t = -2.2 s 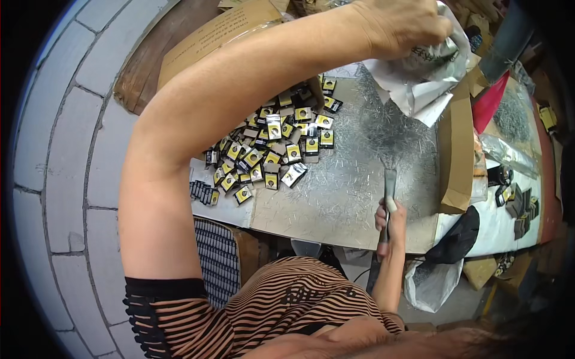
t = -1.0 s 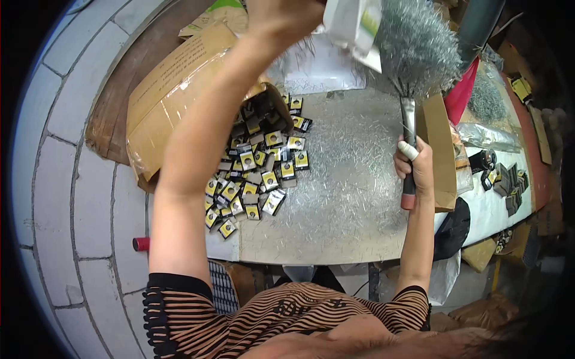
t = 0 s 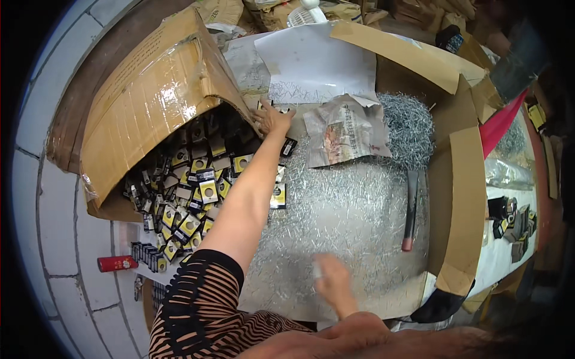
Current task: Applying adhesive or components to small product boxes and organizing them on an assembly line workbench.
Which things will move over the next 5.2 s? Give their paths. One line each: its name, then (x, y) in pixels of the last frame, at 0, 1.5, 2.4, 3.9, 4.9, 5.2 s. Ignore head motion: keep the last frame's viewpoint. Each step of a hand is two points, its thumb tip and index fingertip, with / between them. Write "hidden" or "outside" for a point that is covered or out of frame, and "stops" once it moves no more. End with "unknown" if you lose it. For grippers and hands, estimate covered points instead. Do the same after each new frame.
small yellow and black box: hidden hidden (223, 215) (272, 332) (277, 332) (257, 351)
left hand: (293, 112)/(259, 99) (255, 255)/(248, 228) (181, 216)/(185, 206) (283, 319)/(285, 314) (281, 325)/(284, 318) (262, 339)/(253, 326)
right hand: (320, 273)/(317, 256) (285, 127)/(286, 109) (259, 206)/(262, 192) (260, 294)/(256, 282) (289, 333)/(284, 329) (275, 343)/(272, 332)

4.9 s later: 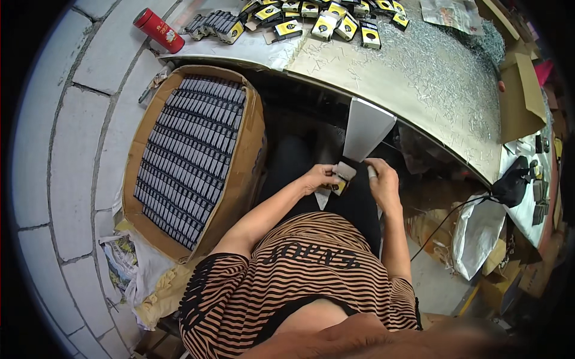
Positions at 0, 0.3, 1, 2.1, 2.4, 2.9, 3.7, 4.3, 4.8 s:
small yellow and black box: (341, 181) (332, 174) (330, 191) (345, 176) (345, 164) (298, 99) (243, 35) stops
small yellow and black box: (287, 30) (287, 30) (287, 30) (287, 30) (287, 30) (287, 30) (316, 122) (342, 174) (335, 181)
left hand: (338, 182)/(343, 173) (331, 171)/(326, 146) (339, 188)/(325, 160) (352, 173)/(344, 135) (354, 159)/(346, 123) (275, 40)/(266, 28) (320, 117)/(312, 89) (339, 176)/(347, 161) (337, 180)/(341, 174)
right hand: (373, 169)/(368, 161) (358, 173)/(354, 159) (346, 168)/(338, 162) (357, 164)/(352, 157) (359, 153)/(352, 147) (316, 82)/(312, 63) (414, 100)/(417, 88) (378, 143)/(371, 123) (365, 170)/(361, 162)

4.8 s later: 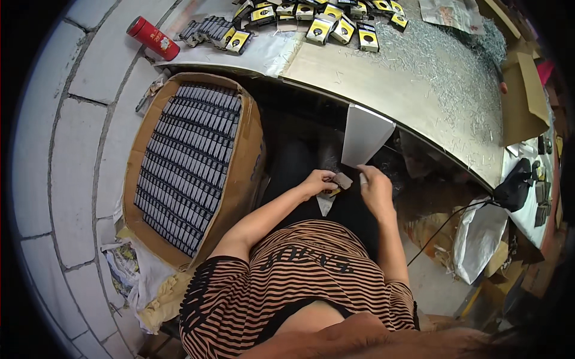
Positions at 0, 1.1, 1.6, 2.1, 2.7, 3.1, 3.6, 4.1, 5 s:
small yellow and black box: (335, 187) (330, 184) (341, 174) (311, 84) (246, 33) (242, 38) stops
small yellow and black box: hidden hidden hidden hidden hidden hidden (341, 66) (328, 84) (345, 177)
left hand: (337, 186)/(341, 179) (338, 183)/(338, 161) (348, 171)/(338, 129) (315, 77)/(305, 66) (251, 41)/(239, 23) (240, 12)/(241, 11) (322, 58)/(339, 50) (341, 87)/(327, 62) (339, 183)/(351, 162)
right hand: (364, 177)/(360, 168) (344, 167)/(340, 159) (356, 159)/(352, 151) (402, 136)/(403, 119) (433, 108)/(446, 98) (438, 128)/(439, 107) (390, 90)/(403, 74) (414, 99)/(426, 85) (381, 176)/(374, 155)

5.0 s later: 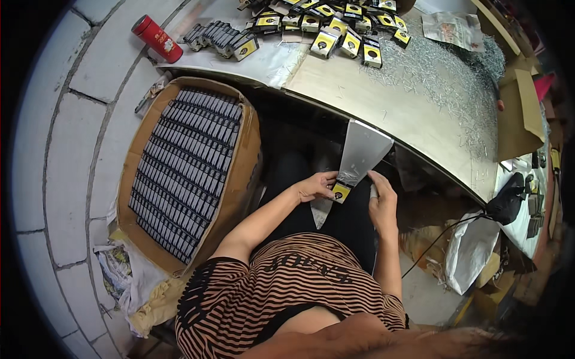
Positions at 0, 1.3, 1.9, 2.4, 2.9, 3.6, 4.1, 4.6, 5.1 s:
small yellow and black box: (341, 191) (358, 163) (354, 174) (351, 178) (346, 172) (261, 52) stops
small yellow and black box: (323, 43) (323, 43) (323, 43) (323, 43) (323, 43) (323, 43) (331, 95) (335, 188) (342, 192)
left hand: (335, 197)/(347, 176) (333, 163)/(335, 144) (356, 183)/(355, 149) (357, 181)/(354, 158) (353, 179)/(343, 133) (320, 49)/(298, 26) (331, 97)/(327, 90) (340, 189)/(343, 182) (336, 197)/(347, 176)
right hand: (376, 191)/(370, 171) (381, 163)/(380, 157) (383, 158)/(365, 149) (366, 162)/(361, 150) (358, 158)/(355, 154) (397, 85)/(403, 73) (417, 102)/(422, 90) (376, 124)/(379, 101) (372, 182)/(366, 167)

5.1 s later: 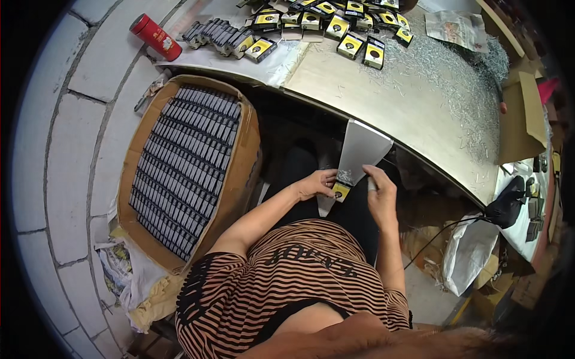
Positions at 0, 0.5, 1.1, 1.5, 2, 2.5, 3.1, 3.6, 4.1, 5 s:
small yellow and black box: (341, 190) (327, 202) (350, 176) (349, 182) (356, 183) (348, 181) (349, 179) (350, 183) (309, 74) (251, 49)
left hand: (334, 196)/(346, 175) (331, 193)/(335, 190) (334, 175)/(331, 145) (345, 183)/(341, 148) (353, 187)/(355, 160) (348, 180)/(343, 143) (349, 181)/(344, 139) (350, 182)/(347, 143) (311, 74)/(304, 63) (349, 49)/(337, 30)
right hand: (371, 182)/(365, 166) (347, 194)/(346, 187) (377, 167)/(375, 156) (357, 171)/(375, 140) (377, 162)/(357, 143) (359, 167)/(362, 156) (363, 165)/(362, 156) (360, 171)/(357, 164) (363, 137)/(360, 124) (415, 120)/(413, 97)

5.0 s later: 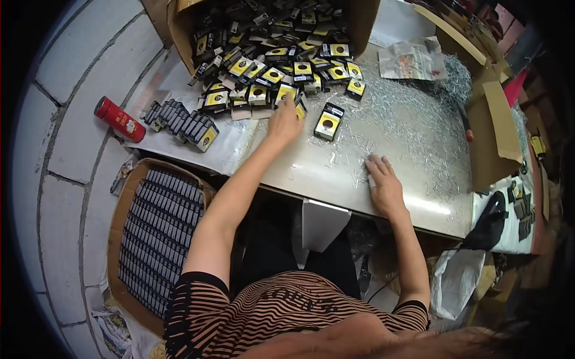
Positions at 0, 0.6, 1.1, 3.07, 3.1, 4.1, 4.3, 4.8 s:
small yellow and black box: (297, 109) (291, 252) (307, 261) (206, 148) stops
small yellow and black box: (328, 123) (328, 123) (328, 123) (328, 123) (328, 123) (306, 254) (311, 259) (309, 260)
left hand: (303, 117)/(290, 97) (292, 252)/(296, 242) (303, 265)/(313, 245) (300, 118)/(281, 93) (323, 122)/(304, 95) (306, 253)/(309, 243) (309, 257)/(315, 244) (306, 261)/(314, 243)
right hand: (377, 180)/(373, 157) (345, 175)/(350, 155) (338, 253)/(327, 235) (413, 215)/(415, 200) (426, 214)/(428, 198) (334, 182)/(341, 163) (327, 207)/(331, 185) (318, 259)/(310, 248)

